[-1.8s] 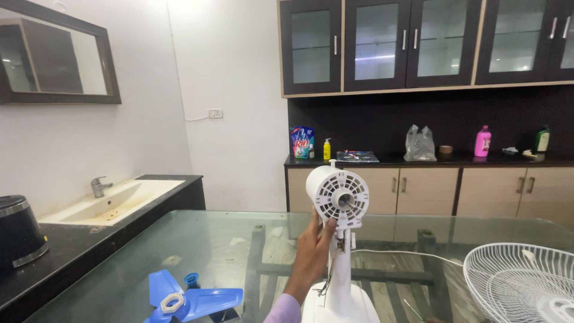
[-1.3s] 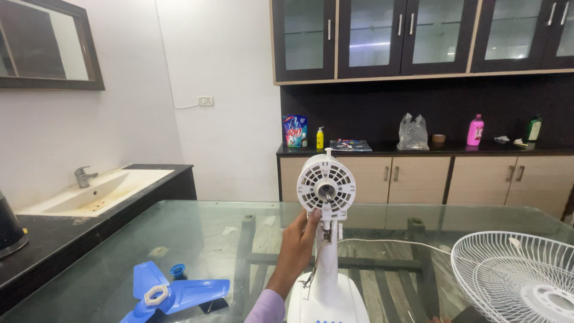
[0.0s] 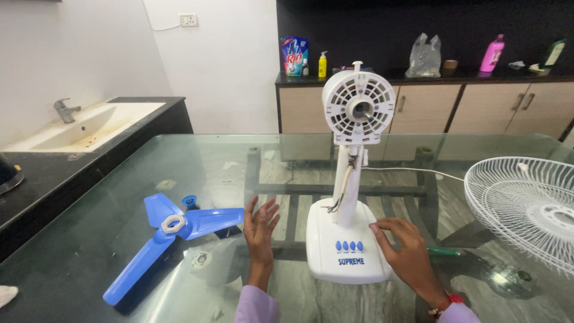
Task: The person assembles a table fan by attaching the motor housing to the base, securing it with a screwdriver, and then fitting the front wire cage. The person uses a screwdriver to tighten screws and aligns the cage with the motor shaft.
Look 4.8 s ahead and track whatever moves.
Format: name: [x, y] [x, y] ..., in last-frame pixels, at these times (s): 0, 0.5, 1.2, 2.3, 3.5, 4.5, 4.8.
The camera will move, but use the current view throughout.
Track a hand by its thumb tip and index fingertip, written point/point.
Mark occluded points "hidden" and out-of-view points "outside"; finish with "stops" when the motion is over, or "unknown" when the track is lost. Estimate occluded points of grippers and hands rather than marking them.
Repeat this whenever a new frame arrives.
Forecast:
white table fan body with motor and base: [348, 184] [348, 184] [348, 184] [348, 184] [352, 185] [340, 172] [346, 174]
left hand: [263, 210]/[257, 198] [280, 221]/[276, 218] [252, 233]/[245, 243] [340, 173]/[298, 106] [380, 132]/[378, 72] [317, 117]/[275, 84] [304, 130]/[260, 110]
right hand: [375, 233]/[376, 229] [339, 232]/[351, 243] [335, 242]/[350, 256] [360, 228]/[370, 218] [337, 224]/[362, 196] [341, 195]/[341, 169] [345, 194]/[347, 166]

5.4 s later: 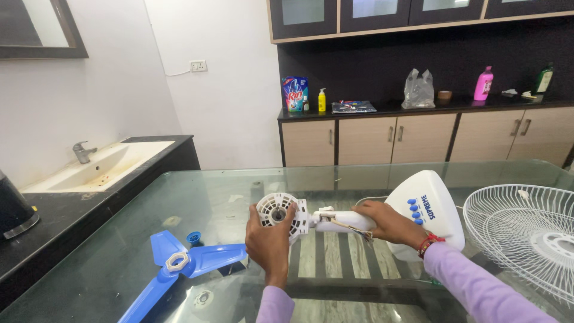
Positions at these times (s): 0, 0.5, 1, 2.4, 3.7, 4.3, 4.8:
white table fan body with motor and base: [354, 222] [361, 229] [360, 227] [356, 230] [360, 224] [370, 227] [375, 233]
left hand: [294, 207]/[254, 204] [303, 221]/[264, 222] [304, 216]/[273, 206] [314, 253]/[269, 224] [292, 230]/[272, 210] [301, 217]/[304, 208] [306, 223]/[302, 212]
right hand: [367, 234]/[352, 208] [380, 243]/[361, 218] [378, 242]/[363, 213] [367, 249]/[370, 216] [390, 236]/[386, 235] [387, 250]/[388, 265] [406, 247]/[409, 268]

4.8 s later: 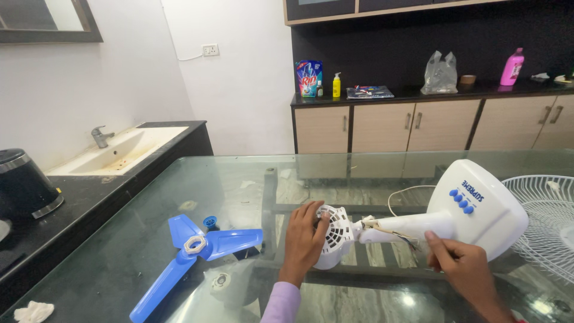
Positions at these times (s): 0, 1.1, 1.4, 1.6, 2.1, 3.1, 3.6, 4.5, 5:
white table fan body with motor and base: [404, 228] [396, 226] [404, 235] [402, 237] [406, 242] [415, 244] [411, 238] [412, 245] [410, 243]
green-handled screwdriver: hidden [409, 260] [449, 258] [431, 258] [424, 262] [440, 265] [427, 248] [386, 229] [383, 224]
left hand: [325, 215]/[321, 202] [316, 212]/[303, 200] [335, 234]/[312, 209] [336, 243]/[314, 217] [341, 268]/[317, 237] [354, 283]/[335, 227] [377, 259]/[366, 233] [380, 261]/[371, 243] [379, 262]/[368, 244]
right hand: [430, 241]/[433, 263] [412, 265]/[412, 251] [437, 242]/[436, 229] [436, 248]/[413, 210] [428, 248]/[417, 224] [440, 254]/[426, 233] [423, 253]/[433, 235] [396, 232]/[390, 220] [392, 228]/[385, 219]

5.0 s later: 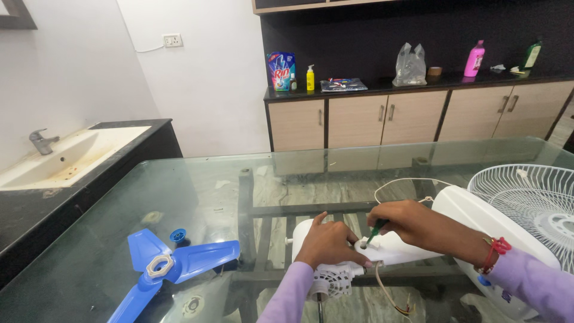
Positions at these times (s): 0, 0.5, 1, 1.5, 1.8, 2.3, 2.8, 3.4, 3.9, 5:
green-handled screwdriver: [374, 232] [371, 231] [369, 229] [359, 230] [360, 239] [364, 231] [362, 233] [360, 235] hidden hidden
left hand: [369, 270]/[356, 250] [368, 269]/[356, 248] [368, 268]/[355, 249] [368, 267]/[351, 252] [368, 267]/[350, 250] [368, 267]/[351, 251] [368, 267]/[350, 246] [367, 265]/[353, 244] [366, 268]/[353, 244] [362, 228]/[347, 215]
right hand: [382, 234]/[375, 225] [378, 233]/[368, 224] [381, 225]/[365, 223] [370, 222]/[365, 222] [368, 234]/[362, 231] [369, 224]/[372, 220] [360, 230]/[355, 224] [373, 226]/[375, 222] [358, 233]/[355, 231] [378, 227]/[388, 224]

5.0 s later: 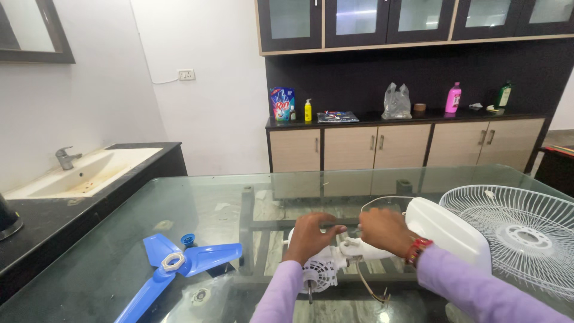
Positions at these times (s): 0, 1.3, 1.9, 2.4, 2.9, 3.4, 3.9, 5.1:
white table fan body with motor and base: [381, 247] [382, 244] [379, 248] [378, 247] [381, 241] [383, 244] [372, 241] [372, 230]
left hand: [345, 229]/[334, 219] [336, 278]/[303, 233] [337, 271]/[305, 234] [336, 271]/[303, 235] [334, 270]/[302, 234] [337, 274]/[303, 237] [334, 267]/[301, 233] [276, 268]/[275, 240]
right hand: [360, 231]/[369, 229] [389, 262]/[390, 252] [346, 243]/[363, 246] [345, 243]/[366, 243] [350, 244]/[353, 246] [352, 238]/[366, 248] [376, 255]/[369, 225] [342, 278]/[346, 248]

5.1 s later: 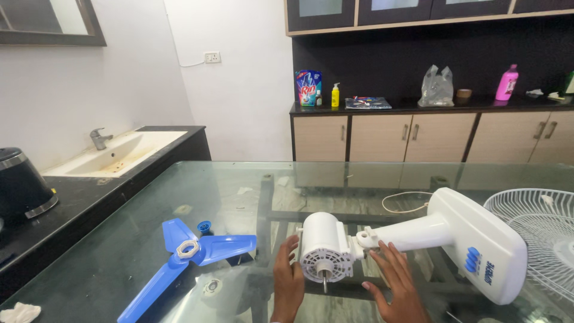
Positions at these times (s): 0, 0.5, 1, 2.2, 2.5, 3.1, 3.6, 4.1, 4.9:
white table fan body with motor and base: [404, 235] [404, 235] [404, 235] [409, 232] [417, 230] [412, 230] [408, 227] [400, 226] [408, 229]
left hand: [295, 266]/[295, 237] [300, 271]/[307, 228] [301, 270]/[312, 232] [314, 270]/[315, 236] [314, 262]/[310, 232] [314, 246]/[303, 226] [341, 252]/[307, 218] [340, 248]/[315, 220] [328, 249]/[295, 219]
right hand: [366, 283]/[372, 252] [377, 274]/[383, 248] [367, 271]/[371, 239] [363, 257]/[353, 226] [358, 243]/[352, 225] [353, 240]/[348, 223] [362, 250]/[358, 212] [390, 252]/[398, 215] [440, 250]/[441, 234]

